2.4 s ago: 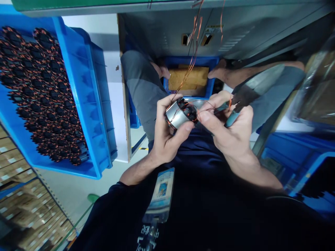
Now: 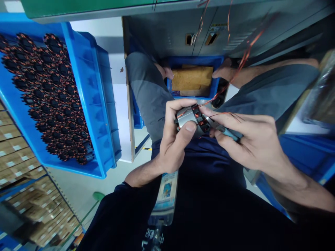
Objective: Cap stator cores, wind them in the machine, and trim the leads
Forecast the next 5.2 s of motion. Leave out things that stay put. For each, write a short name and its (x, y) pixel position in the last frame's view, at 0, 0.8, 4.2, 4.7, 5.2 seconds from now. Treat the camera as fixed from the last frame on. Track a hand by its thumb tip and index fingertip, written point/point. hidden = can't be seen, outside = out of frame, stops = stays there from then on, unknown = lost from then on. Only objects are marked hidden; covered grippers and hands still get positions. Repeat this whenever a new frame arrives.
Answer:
copper-wound stator: hidden (186, 113) (89, 154) (80, 156) (83, 159)
wire cutters with light blue handles: (221, 128) (214, 119) hidden (198, 111) (208, 110)
right hand: (218, 131)/(200, 110) (211, 121)/(194, 94) unknown

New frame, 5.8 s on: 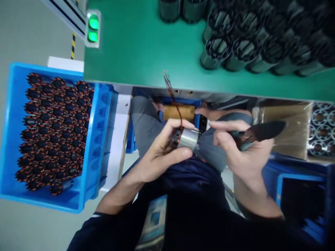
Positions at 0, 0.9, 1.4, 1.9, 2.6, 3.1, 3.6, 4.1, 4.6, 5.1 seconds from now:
copper-wound stator: (186, 139) (169, 136) (168, 136) (170, 134) (172, 132) (177, 145) (173, 141) (174, 142) (175, 137) (180, 133)
wire cutters with light blue handles: (251, 136) (204, 139) (188, 151) (184, 138) (187, 125) (195, 148) (195, 150) (194, 149) (191, 140) (192, 133)
left hand: (189, 153)/(191, 127) (169, 134)/(162, 132) (170, 142)/(164, 137) unknown
right hand: (208, 135)/(206, 125) (193, 145)/(192, 140) (188, 155)/(176, 147) (178, 138)/(181, 144) (178, 133)/(176, 130) (181, 162)/(187, 155) (196, 154)/(182, 140) (188, 152)/(180, 139) (192, 143)/(180, 128) (191, 136)/(182, 127)

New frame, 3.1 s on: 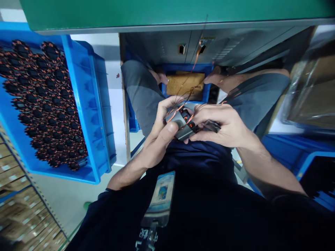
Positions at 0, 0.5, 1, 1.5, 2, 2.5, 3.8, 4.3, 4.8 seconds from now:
copper-wound stator: (182, 123) (176, 117) (178, 118) (179, 112) (186, 106) (185, 107) (86, 148) (90, 168) (88, 167)
wire cutters with light blue handles: (210, 125) (210, 129) (209, 128) (204, 116) (204, 105) (209, 113) hidden hidden (180, 105)
left hand: (171, 120)/(178, 98) (175, 121)/(176, 101) (182, 120)/(180, 102) (177, 109)/(180, 98) (185, 98)/(180, 95) (179, 93)/(180, 96) (89, 151)/(82, 142) (97, 172)/(91, 164) (95, 168)/(87, 161)
right hand: (187, 144)/(195, 134) (207, 132)/(188, 115) (197, 130)/(186, 114) (202, 119)/(186, 98) (200, 110)/(189, 97) (206, 115)/(191, 89) unknown

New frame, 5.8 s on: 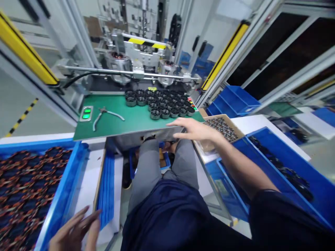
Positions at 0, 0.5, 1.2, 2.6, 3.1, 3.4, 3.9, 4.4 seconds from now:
right hand: (172, 137)/(166, 126) (251, 146)/(252, 144) (242, 148)/(242, 146) (201, 152)/(214, 140) (197, 155)/(210, 139) (198, 156)/(208, 140) (201, 155)/(212, 140) (205, 153)/(216, 142)

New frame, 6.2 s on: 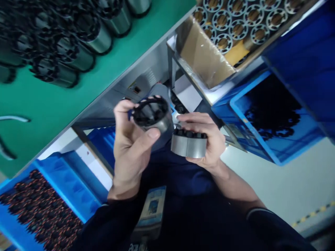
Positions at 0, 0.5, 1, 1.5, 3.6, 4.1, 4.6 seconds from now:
steel stator core: (154, 121) (166, 126) (173, 128) (177, 130) hidden hidden hidden
steel stator core: (188, 146) (182, 147) (178, 148) (176, 149) hidden hidden hidden
black plastic end cap: hidden hidden hidden hidden (164, 127) (171, 130) (168, 130)
black plastic end cap: hidden hidden hidden hidden (182, 159) (187, 154) (184, 156)
right hand: (183, 163)/(183, 128) (208, 127)/(211, 115) (253, 118)/(260, 111) (259, 111)/(269, 104) (167, 147)/(167, 120) (168, 152)/(174, 118) (170, 147)/(167, 116)

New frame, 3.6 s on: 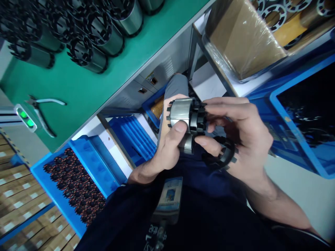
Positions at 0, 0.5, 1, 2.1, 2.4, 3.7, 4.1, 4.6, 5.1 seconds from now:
steel stator core: hidden hidden hidden hidden (143, 124) (148, 123) (153, 122) (143, 136) (122, 166)
steel stator core: hidden hidden hidden hidden (175, 139) (175, 137) (175, 142) (155, 163) (134, 193)
black plastic end cap: (198, 116) (205, 120) (201, 120) (156, 122) (147, 123) (153, 122) (158, 121) (146, 135) (135, 165)
black plastic end cap: (219, 153) (226, 148) (220, 151) (197, 143) (191, 138) (189, 137) (189, 143) (165, 161) hidden
right hand: (196, 139)/(205, 107) (196, 144)/(217, 106) (199, 140)/(204, 103) (196, 138)/(201, 130) (190, 166)/(201, 126) (188, 158)/(195, 123) (188, 161)/(195, 133) (174, 194)/(163, 148) unknown

